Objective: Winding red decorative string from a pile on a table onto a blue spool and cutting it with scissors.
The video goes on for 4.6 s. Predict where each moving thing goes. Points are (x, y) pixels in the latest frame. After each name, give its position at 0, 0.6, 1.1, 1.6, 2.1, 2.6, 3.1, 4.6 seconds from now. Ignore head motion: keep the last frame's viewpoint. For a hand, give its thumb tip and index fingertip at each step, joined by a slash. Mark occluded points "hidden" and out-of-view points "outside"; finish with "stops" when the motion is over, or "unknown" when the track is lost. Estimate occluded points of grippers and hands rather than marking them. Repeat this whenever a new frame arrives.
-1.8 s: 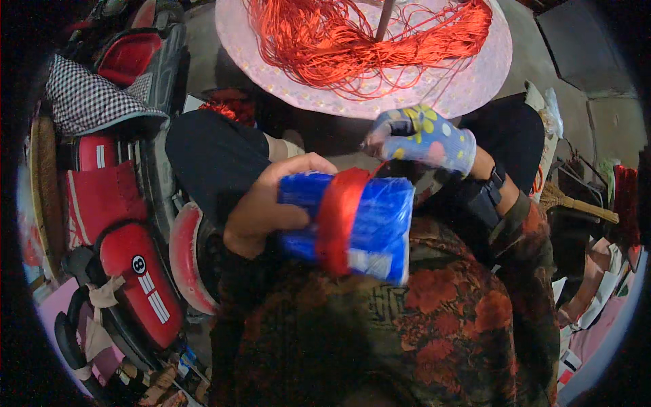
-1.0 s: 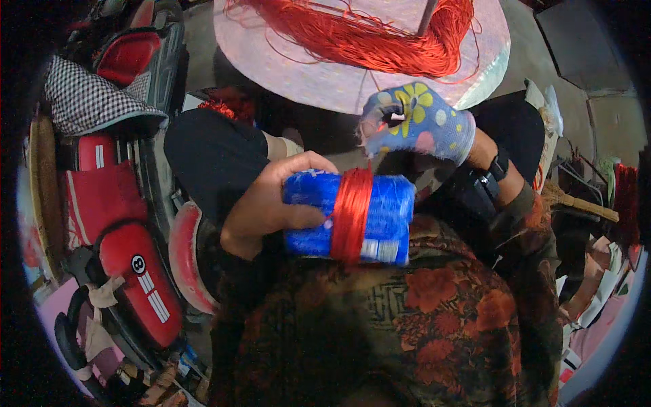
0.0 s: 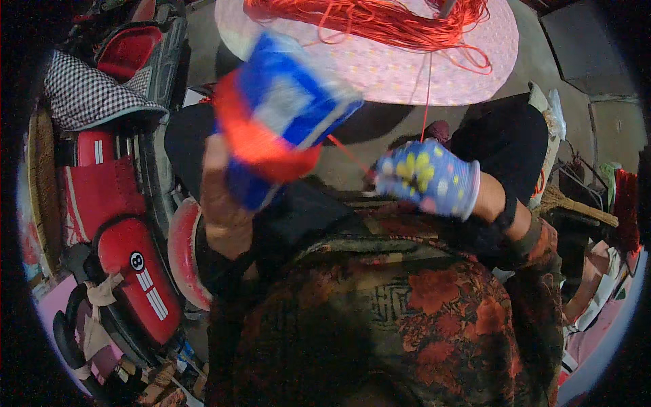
blue packet spool: (280, 120) (268, 118) (335, 209) (347, 224) (326, 162) (342, 241) (332, 147) (217, 115)
red decorative string: (371, 22) (391, 18) (407, 25) (398, 35) (386, 50) (371, 46) (376, 44) (379, 19)
left hand: (253, 111)/(269, 103) (253, 143)/(263, 116) (292, 190)/(313, 144) (322, 206)/(324, 159) (324, 162)/(315, 142) (306, 240)/(337, 185) (326, 161)/(312, 136) (246, 136)/(215, 105)
right hand: (385, 181)/(384, 175) (385, 176)/(381, 173) (376, 155)/(372, 156) (377, 138)/(374, 130) (385, 181)/(379, 172) (351, 146)/(348, 134) (396, 186)/(399, 175) (399, 194)/(390, 184)

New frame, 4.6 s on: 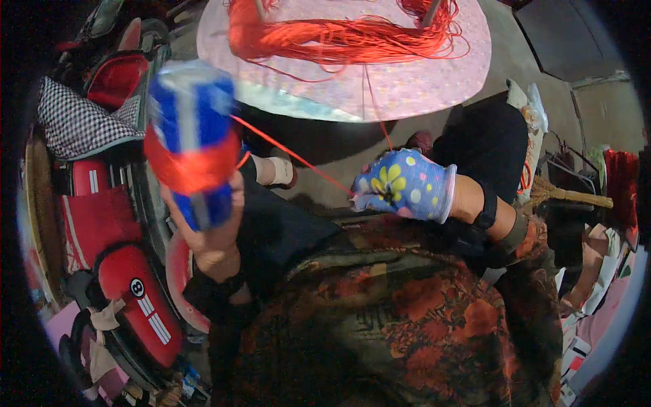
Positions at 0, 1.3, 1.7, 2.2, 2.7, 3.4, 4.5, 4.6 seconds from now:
blue packet spool: (195, 146) (276, 150) (328, 246) (327, 196) (258, 134) (317, 179) (286, 147) (294, 151)
red decorative string: (341, 41) (366, 36) (370, 43) (375, 59) (353, 67) (341, 60) (338, 42) (339, 41)
left hand: (222, 165)/(194, 135) (215, 176)/(251, 146) (300, 249)/(315, 201) (313, 200)/(305, 168) (233, 164)/(242, 135) (305, 185)/(291, 160) (271, 160)/(265, 143) (278, 163)/(270, 143)
right hand: (371, 210)/(363, 200) (369, 201)/(362, 196) (374, 141)/(369, 132) (370, 202)/(379, 189) (376, 210)/(375, 204) (372, 209)/(375, 198) (370, 203)/(374, 202) (372, 210)/(378, 205)

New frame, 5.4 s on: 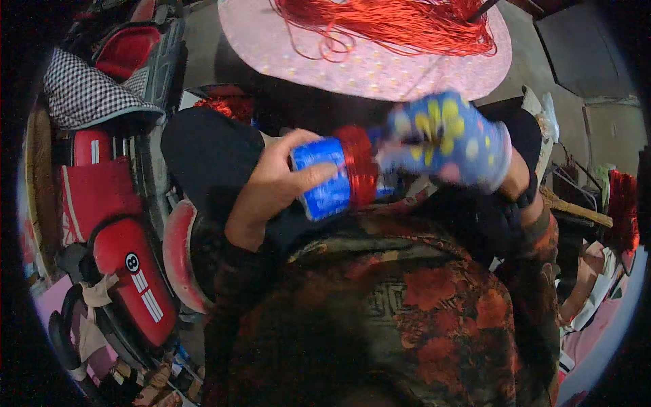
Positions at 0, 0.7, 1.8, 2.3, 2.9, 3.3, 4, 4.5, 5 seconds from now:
blue packet spool: (344, 171) (360, 196) (353, 233) (277, 170) (257, 99) (324, 115) (193, 306) (336, 158) (345, 248)
red decorative string: (387, 24) (418, 40) (392, 54) (385, 51) (387, 55) (393, 48) (365, 44) (398, 45) (387, 39)
left hand: (331, 170)/(326, 148) (335, 196)/(333, 162) (314, 203)/(347, 186) (197, 145)/(257, 112) (238, 117)/(223, 104) (324, 134)/(295, 106) (221, 143)/(252, 96) (322, 159)/(310, 127) (274, 234)/(343, 182)
right hand: (386, 164)/(392, 154) (384, 155)/(389, 145) (372, 144)/(374, 145) (384, 149)/(377, 146) (382, 154)/(379, 146) (406, 190)/(401, 180) (494, 109)/(486, 101) (403, 182)/(407, 166) (406, 147)/(399, 140)

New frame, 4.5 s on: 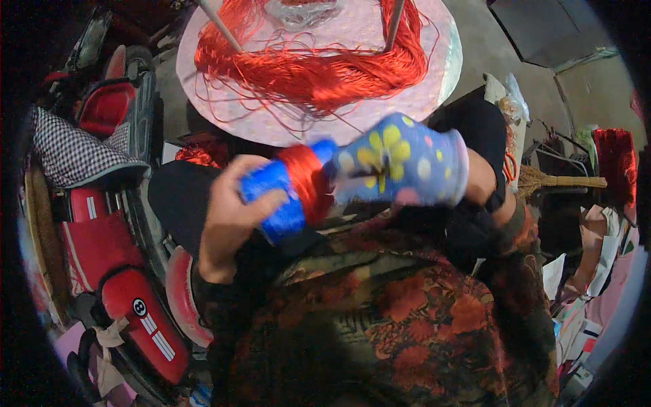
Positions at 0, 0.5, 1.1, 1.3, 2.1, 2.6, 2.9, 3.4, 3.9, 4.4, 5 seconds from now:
blue packet spool: (295, 189) (306, 269) (174, 338) (109, 312) (304, 195) (137, 185) (331, 232) (296, 190) (219, 193) (308, 258) (331, 233)
red decorative string: (320, 77) (320, 70) (322, 52) (329, 56) (328, 109) (312, 88) (326, 103) (331, 107) (323, 103) (337, 110) (343, 124)
left hand: (280, 193)/(269, 166) (241, 263)/(299, 211) (151, 277)/(181, 254) (111, 217)/(129, 236) (286, 204)/(276, 172) (134, 199)/(140, 177) (302, 237)/(300, 200) (280, 207)/(266, 183) (211, 219)/(211, 184) (271, 246)/(290, 217) (315, 240)/(319, 212)
right hand: (348, 202)/(352, 186) (357, 167)/(351, 161) (365, 158)/(369, 137) (422, 119)/(420, 114) (467, 141)/(459, 127) (373, 222)/(368, 221) (383, 179)/(375, 171) (358, 233)/(357, 222) (369, 206)/(366, 201) (360, 176)/(357, 170) (356, 189)/(356, 178)

